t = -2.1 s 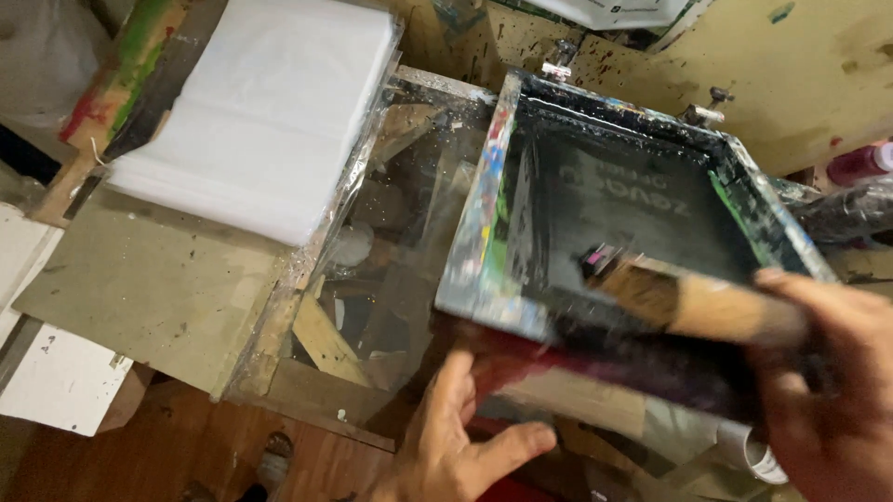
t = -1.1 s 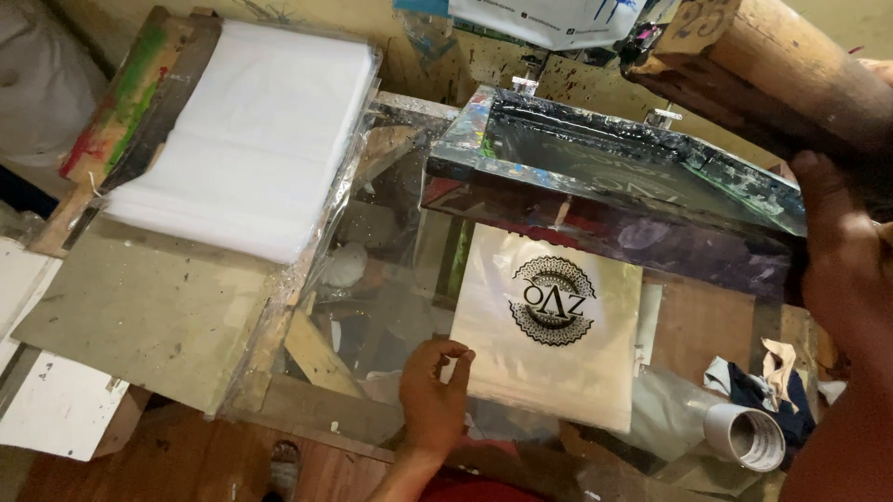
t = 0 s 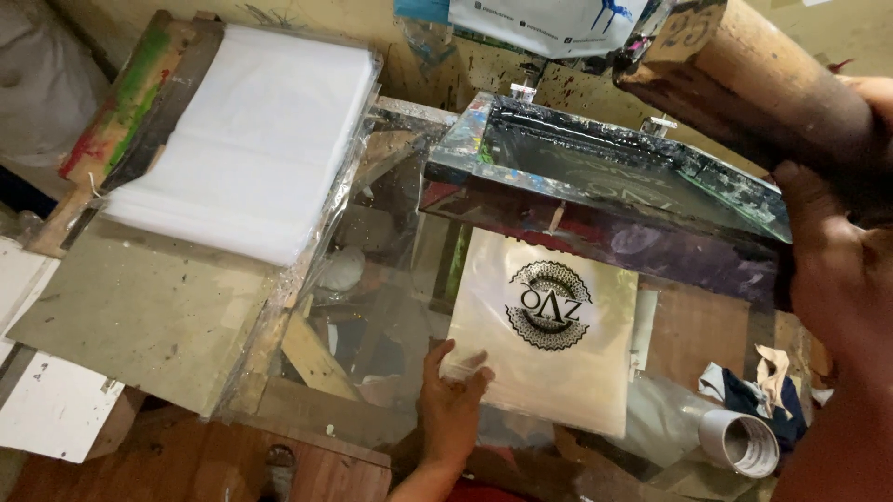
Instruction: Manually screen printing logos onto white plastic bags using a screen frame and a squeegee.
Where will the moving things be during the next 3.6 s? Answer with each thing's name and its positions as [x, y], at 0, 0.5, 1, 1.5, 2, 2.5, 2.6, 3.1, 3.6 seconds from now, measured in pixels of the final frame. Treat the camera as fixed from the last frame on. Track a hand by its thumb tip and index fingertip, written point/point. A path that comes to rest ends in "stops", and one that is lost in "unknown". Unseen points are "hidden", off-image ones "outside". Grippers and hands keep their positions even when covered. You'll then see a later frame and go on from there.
wooden squeegee: [765, 95] [758, 105] [705, 211] [627, 310] [600, 171] [586, 300] [581, 344] [574, 358] [580, 278]
paint-spattered screen frame: [621, 192] [619, 195] [598, 220] [569, 268] [561, 277] [562, 269] stops
clear plastic bag: [544, 328] [439, 336] [269, 319] [227, 412] hidden hidden hidden hidden hidden
left hand: [483, 368]/[456, 344] [323, 325]/[321, 312] [131, 379]/[79, 387] [472, 428]/[448, 417] [469, 418]/[431, 433] [463, 411]/[437, 425] [462, 410]/[438, 425] [457, 399]/[438, 417] [458, 397]/[447, 415]
right hand: [791, 166]/[828, 102] [787, 175]/[819, 111] [735, 248]/[772, 199] [634, 329]/[623, 286] [589, 187]/[580, 159] [573, 305]/[560, 282] [568, 350]/[554, 320] [556, 379]/[549, 323] [563, 291]/[555, 252]

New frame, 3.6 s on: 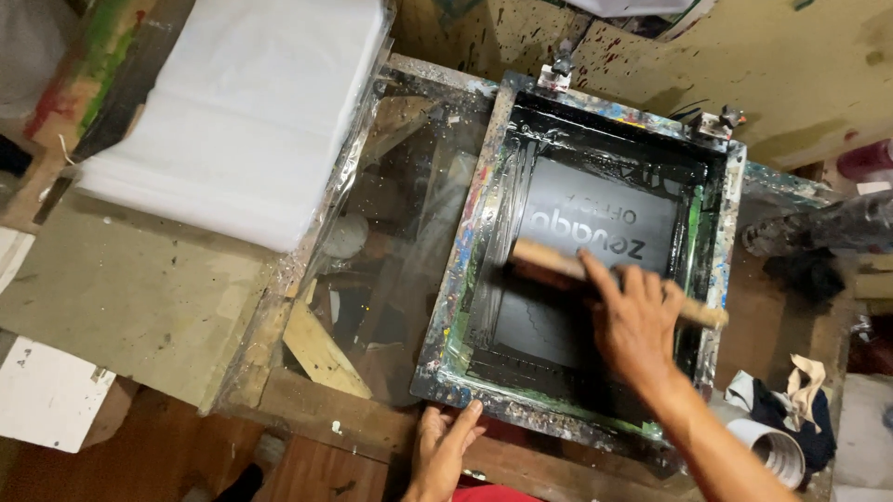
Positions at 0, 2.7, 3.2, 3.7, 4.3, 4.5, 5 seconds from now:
wooden squeegee: [614, 283] hidden hidden hidden [676, 288] [662, 187] [623, 281]
clear plastic bag: hidden [577, 324] [564, 319] [272, 326] [158, 450] hidden hidden
left hand: [472, 401]/[458, 417] [498, 383]/[487, 367] [448, 364]/[456, 340] [122, 386]/[85, 389] [495, 447]/[434, 421] [491, 445]/[432, 425] [489, 439]/[458, 436]

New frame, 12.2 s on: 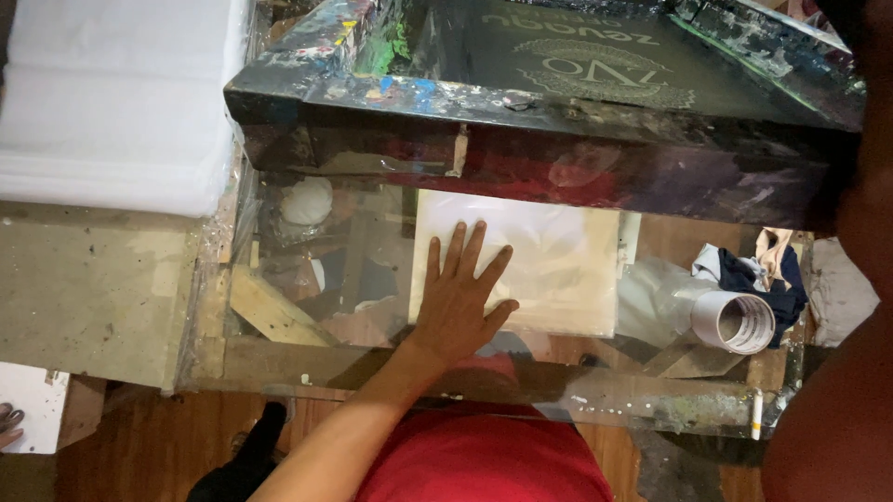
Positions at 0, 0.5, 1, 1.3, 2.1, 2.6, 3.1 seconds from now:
wooden squeegee: hidden hidden [756, 18] [613, 259] [567, 40] [555, 161] [543, 252]
paint-spattered screen frame: hidden hidden [563, 125] [534, 164] [534, 174] [528, 165] [525, 158]
left hand: [518, 303]/[510, 249] [514, 301]/[511, 249] [508, 344]/[469, 268] [452, 386]/[444, 375] [454, 360]/[440, 371] [448, 354]/[434, 368] [440, 335]/[432, 349]

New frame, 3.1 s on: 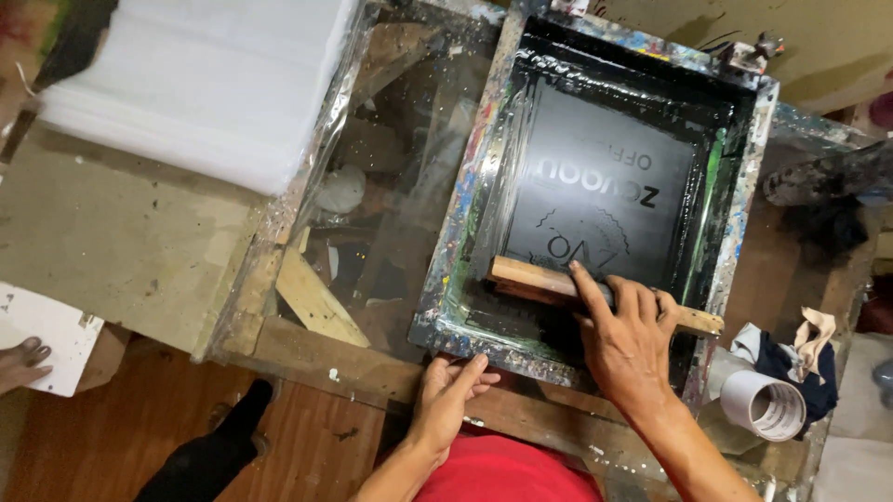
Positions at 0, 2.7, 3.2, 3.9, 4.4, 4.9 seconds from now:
wooden squeegee: [603, 297] hidden hidden outside [709, 193] [668, 82]
paint-spattered screen frame: [600, 202] hidden hidden [699, 178] [615, 217] [606, 218]
clear plastic bag: hidden [353, 249] [313, 308] hidden hidden hidden
left hand: [481, 356]/[467, 368] [299, 353]/[242, 334] [518, 325]/[467, 270] [528, 342]/[481, 273] [486, 391]/[467, 361] [479, 380]/[446, 393]

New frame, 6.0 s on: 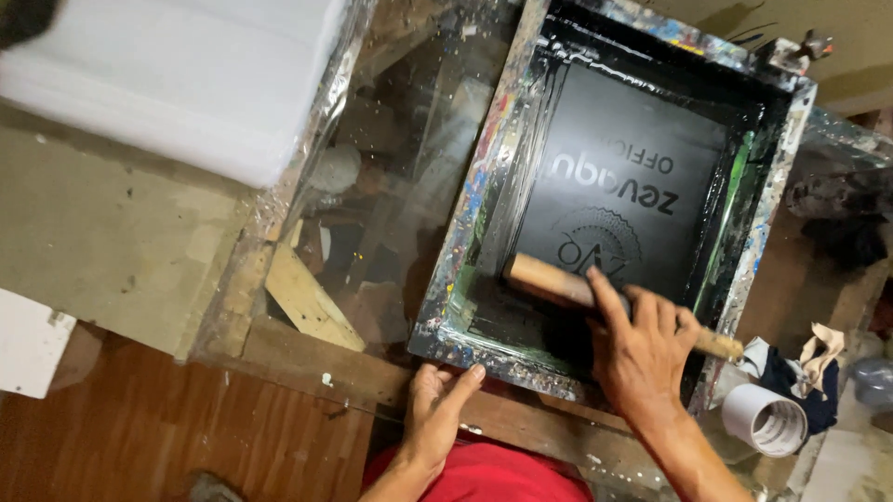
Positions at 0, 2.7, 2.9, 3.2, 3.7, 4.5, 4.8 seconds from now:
wooden squeegee: [621, 307] hidden outside [761, 370] [718, 114] [615, 337] [615, 313]
paint-spattered screen frame: [621, 195] hidden [706, 187] [712, 227] [608, 217] [615, 204] [612, 195]
clear plastic bag: hidden [319, 261] [246, 271] [263, 311] [263, 311] hidden hidden
left hand: [477, 368]/[459, 383] [131, 293]/[97, 256] [62, 329]/outside [475, 431]/[443, 350] [479, 388]/[432, 365] [469, 368]/[443, 382] [471, 364]/[460, 372]

